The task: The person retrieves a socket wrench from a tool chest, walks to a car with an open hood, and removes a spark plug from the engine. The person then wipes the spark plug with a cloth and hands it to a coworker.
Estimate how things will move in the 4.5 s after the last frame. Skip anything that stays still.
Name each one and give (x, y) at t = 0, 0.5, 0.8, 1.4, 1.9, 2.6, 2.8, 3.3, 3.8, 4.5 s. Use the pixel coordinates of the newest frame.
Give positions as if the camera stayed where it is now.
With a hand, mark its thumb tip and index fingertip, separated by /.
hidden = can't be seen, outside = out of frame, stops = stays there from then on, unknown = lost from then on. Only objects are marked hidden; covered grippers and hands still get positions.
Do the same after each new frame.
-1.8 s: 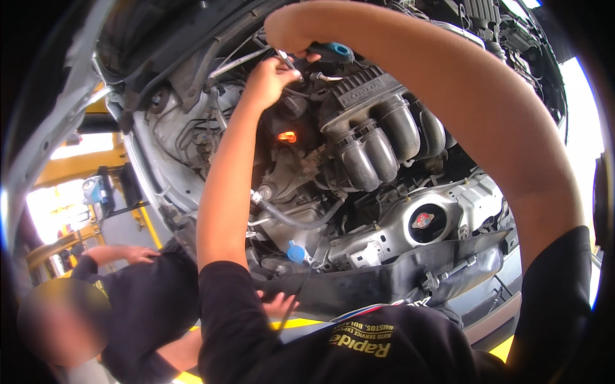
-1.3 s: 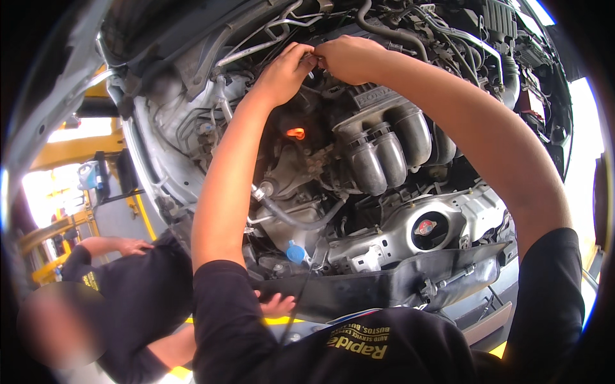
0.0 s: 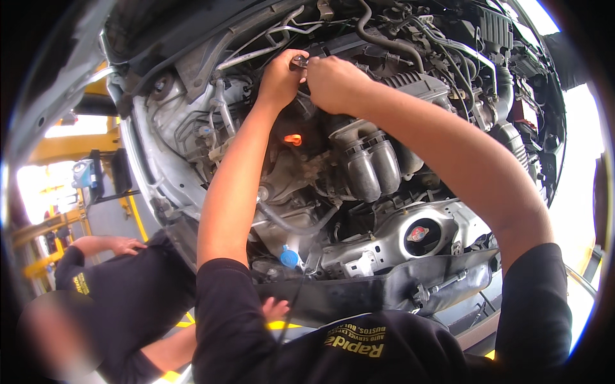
ratchet wrench with blue handle: (306, 63) (311, 63) (321, 64) hidden hidden hidden hidden hidden hidden (354, 52)
left hand: (309, 68)/(307, 57) (315, 68)/(308, 58) (324, 65)/(316, 62) (322, 62)/(316, 62) (321, 61)/(316, 60) (318, 59)/(314, 59) (319, 59)/(314, 59) (318, 63)/(314, 61) (323, 57)/(317, 51) (330, 32)/(338, 42)
right hand: (321, 85)/(323, 78) (328, 73)/(330, 73) (336, 73)/(342, 78) (340, 73)/(342, 75) (339, 73)/(341, 75) (334, 73)/(339, 72) (335, 71)/(339, 71) (333, 74)/(337, 74) (335, 59)/(345, 59) (358, 48)/(378, 59)

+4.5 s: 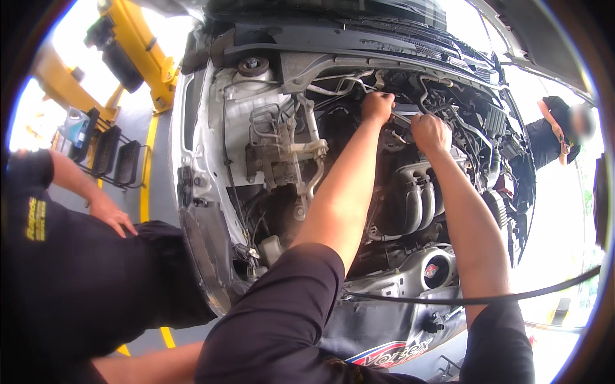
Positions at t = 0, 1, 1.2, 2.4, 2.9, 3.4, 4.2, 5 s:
ratchet wrench with blue handle: (409, 117) (409, 113) (410, 111) (413, 115) (399, 105) (403, 112) (404, 143) (407, 137)
left hand: (396, 97)/(396, 107) (392, 91)/(389, 97) (393, 89)/(388, 94) (399, 101)/(393, 106) (386, 110)/(378, 104) (393, 119)/(384, 113) (390, 125)/(383, 119) (384, 122)/(378, 118)
right hand: (419, 114)/(424, 127) (417, 111)/(424, 122) (417, 111)/(424, 120) (431, 125)/(421, 114) (418, 120)/(413, 108) (411, 119)/(402, 109) (400, 132)/(394, 123) (396, 122)/(390, 114)

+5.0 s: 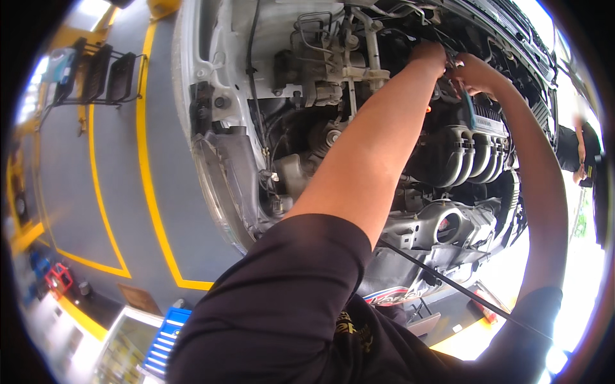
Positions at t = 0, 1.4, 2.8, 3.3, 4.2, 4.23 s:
ratchet wrench with blue handle: (464, 96) (482, 92) (440, 330) (450, 318) (452, 300) (452, 298)
left hand: (443, 69)/(437, 61) (449, 72)/(441, 64) (433, 60)/(430, 49) (427, 61)/(417, 48) (432, 56)/(433, 50) (429, 53)/(431, 48)
right hand: (459, 77)/(454, 65) (451, 58)/(452, 75) (419, 308)/(415, 307) (425, 309)/(430, 304) (434, 275)/(438, 268) (435, 273)/(439, 267)

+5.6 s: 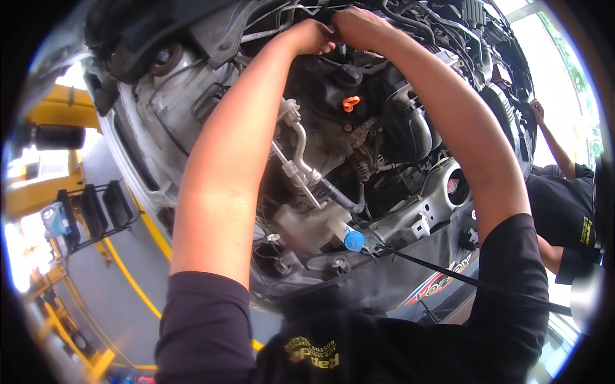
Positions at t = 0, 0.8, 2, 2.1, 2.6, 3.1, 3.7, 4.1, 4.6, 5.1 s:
spark plug socket with extension bar: hidden (341, 39) (344, 41) (348, 44) (348, 43) (343, 42) (343, 43) (342, 43) (350, 44) (328, 37)
left hand: (330, 52)/(336, 43) (345, 50)/(348, 43) (345, 51)/(342, 48) (353, 53)/(350, 49) (347, 53)/(346, 49) (343, 53)/(341, 49) (349, 51)/(344, 49) (347, 53)/(344, 47) (354, 53)/(349, 44) (346, 54)/(338, 47)
right hand: (340, 38)/(343, 32) (336, 33)/(337, 25) (332, 36)/(338, 29) (341, 34)/(347, 27) (347, 38)/(343, 30) (329, 38)/(333, 30) (341, 35)/(342, 30) (341, 37)/(345, 28) (357, 42)/(359, 34) (342, 36)/(343, 31)

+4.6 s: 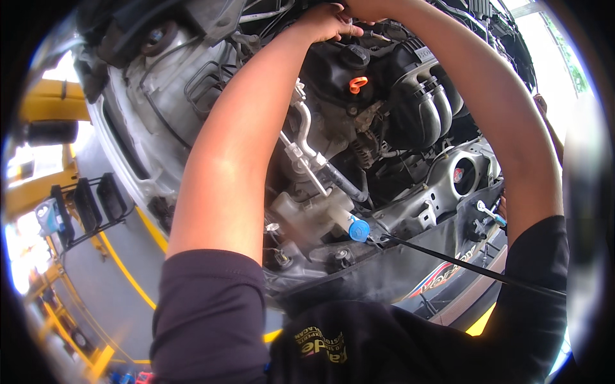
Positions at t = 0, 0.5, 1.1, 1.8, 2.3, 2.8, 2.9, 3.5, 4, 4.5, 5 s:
spark plug socket with extension bar: (350, 23) (326, 16) (353, 22) (345, 26) (346, 22) (349, 15) (337, 14) outside (474, 20) (547, 83) (505, 49)
spark plug: hidden hidden hidden hidden hidden hidden hidden (353, 14) outside (431, 8) outside
left hand: (354, 32)/(349, 24) (345, 33)/(337, 27) (349, 35)/(346, 28) (351, 35)/(346, 30) (351, 32)/(342, 24) (355, 29)/(348, 23) (347, 25)/(346, 21) outside/(363, 10) outside unknown
right hand: (358, 21)/(360, 14) (342, 15)/(343, 10) (347, 18)/(348, 15) (348, 14)/(340, 6) (343, 16)/(342, 8) (345, 4)/outside outside outside (528, 42)/(516, 37) (566, 94)/(554, 82) (516, 88)/(489, 68)

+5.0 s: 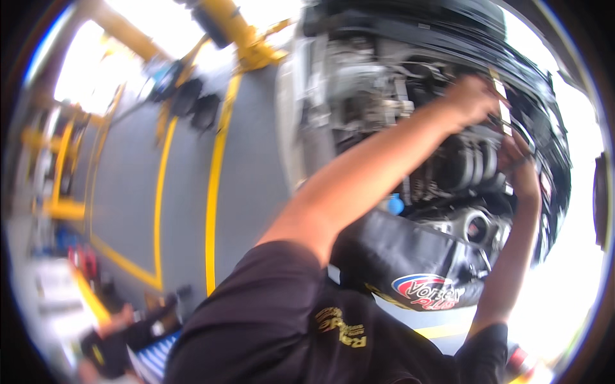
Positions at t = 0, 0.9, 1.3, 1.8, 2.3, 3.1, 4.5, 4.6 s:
spark plug socket with extension bar: (505, 117) (348, 253) (248, 203) (184, 133) (185, 90) (148, 88) (94, 255) (93, 272)
spark plug: (497, 83) (316, 208) (214, 174) (171, 114) (179, 88) (140, 95) (93, 282) (94, 300)
blue cloth: hidden hidden hidden hidden hidden (131, 90) (76, 269) (77, 286)
left hand: (496, 101)/(496, 100) (220, 270)/(225, 256) (245, 325)/(249, 323) (146, 195)/(151, 197) (159, 95)/(159, 98) (124, 100)/(128, 92) (85, 287)/(76, 279) (86, 302)/(77, 294)
right hand: (507, 136)/(498, 129) (355, 276)/(345, 258) (255, 215)/(253, 211) (184, 139)/(186, 140) (185, 92)/(188, 91) (149, 85)/(151, 86) (89, 243)/(101, 252) (88, 258)/(100, 267)

